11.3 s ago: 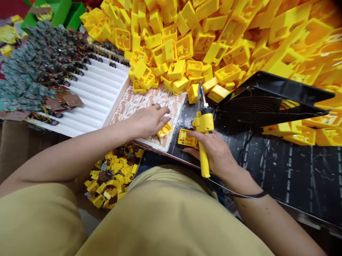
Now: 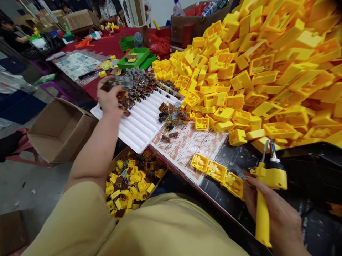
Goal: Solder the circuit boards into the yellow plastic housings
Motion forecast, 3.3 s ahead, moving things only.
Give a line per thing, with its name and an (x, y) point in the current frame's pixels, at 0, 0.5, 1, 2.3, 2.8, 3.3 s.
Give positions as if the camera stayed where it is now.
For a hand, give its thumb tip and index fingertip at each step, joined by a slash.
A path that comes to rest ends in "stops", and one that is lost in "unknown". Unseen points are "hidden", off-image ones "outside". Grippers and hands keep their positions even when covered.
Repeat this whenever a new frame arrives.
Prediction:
yellow soldering gun: (270, 178) hidden hidden (238, 160) (249, 184) (264, 216)
yellow plastic housing: (216, 171) (216, 171) (216, 171) (228, 182) (234, 183) (234, 183)
yellow plastic housing: (200, 163) (200, 163) (200, 163) (200, 163) (211, 172) (211, 172)
bunch of wired circuit boards: (116, 88) (182, 125) (185, 111) stops
left hand: (120, 87)/(111, 78) (200, 102)/(196, 85) (125, 113)/(123, 114) (195, 159)/(199, 161) (201, 165)/(200, 167) (201, 168)/(198, 169)

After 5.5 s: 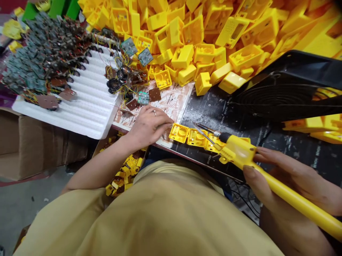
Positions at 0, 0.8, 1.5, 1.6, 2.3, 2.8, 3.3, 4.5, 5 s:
yellow soldering gun: (238, 152) (215, 153) (224, 150) (224, 145) (226, 118) (216, 117) (257, 96) (284, 124) (271, 120)
yellow plastic housing: (163, 79) (163, 79) (163, 79) (163, 79) (168, 80) (166, 87) stops
green circuit board: hidden hidden hidden hidden hidden hidden (192, 121) (214, 130) (246, 138)
green circuit board: (143, 97) (143, 97) (143, 97) (143, 97) (143, 97) (143, 97) (143, 97) (143, 97) (158, 106)
left hand: (169, 123)/(171, 126) (171, 128)/(170, 130) (171, 129)/(170, 131) (171, 129)/(170, 131) (165, 84)/(170, 64) (149, 83)/(147, 86) (204, 116)/(189, 117) (200, 157)/(188, 152) (140, 90)/(140, 95)
right hand: (241, 161)/(257, 148) (222, 167)/(225, 167) (234, 170)/(238, 170) unknown

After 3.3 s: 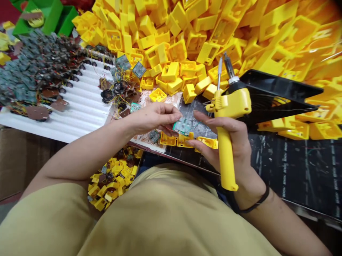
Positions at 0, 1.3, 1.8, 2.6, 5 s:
yellow soldering gun: (231, 105) (253, 125) (243, 123) (230, 119) (206, 157)
yellow plastic housing: (185, 140) (185, 140) (185, 140) (185, 140) (179, 138)
green circuit board: (183, 127) (204, 134) (229, 139) (309, 157) (309, 157)
green circuit board: (136, 108) (136, 108) (150, 115) (188, 132) hidden
left hand: (192, 121)/(180, 123) (192, 159)/(181, 155) (135, 100)/(134, 104) (174, 137)/(183, 135) (174, 129)/(169, 130)
right hand: (190, 143)/(206, 123) (202, 146)/(216, 131) unknown

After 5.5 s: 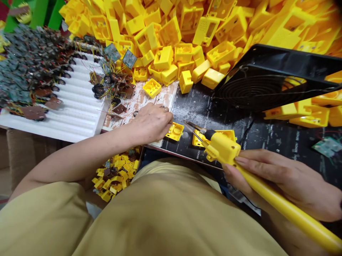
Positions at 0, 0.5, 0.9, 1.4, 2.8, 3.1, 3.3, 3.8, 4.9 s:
yellow soldering gun: (223, 149) (218, 150) (222, 150) (224, 150) (259, 124) (235, 127) (217, 126) (204, 123) hidden
yellow plastic housing: (227, 136) (227, 136) (227, 136) (227, 136) (224, 139) (220, 140) (215, 141) hidden hidden
yellow plastic housing: (200, 139) (200, 139) (200, 139) (200, 139) (200, 139) (202, 139) (199, 139) (184, 139) hidden
yellow plastic housing: (175, 132) (174, 131) (174, 131) (172, 132) (173, 132) (171, 133) (164, 135) hidden hidden
yellow plastic housing: (152, 88) (152, 88) (152, 88) (152, 88) (152, 88) (152, 88) (152, 88) (156, 87) (177, 132)
left hand: (169, 123)/(164, 124) (165, 126)/(163, 131) (168, 130)/(166, 133) (164, 129)/(161, 134) (164, 132)/(163, 130) (168, 142)/(169, 121) (160, 147)/(166, 135) (161, 92)/(156, 82) (124, 111)/(116, 109)
right hand: (228, 165)/(229, 164) (219, 164)/(224, 148) (227, 165)/(234, 149) (226, 171)/(242, 150) (226, 148)/(221, 143) (206, 152)/(209, 142) (201, 147)/(201, 141) (185, 149)/(187, 138) unknown

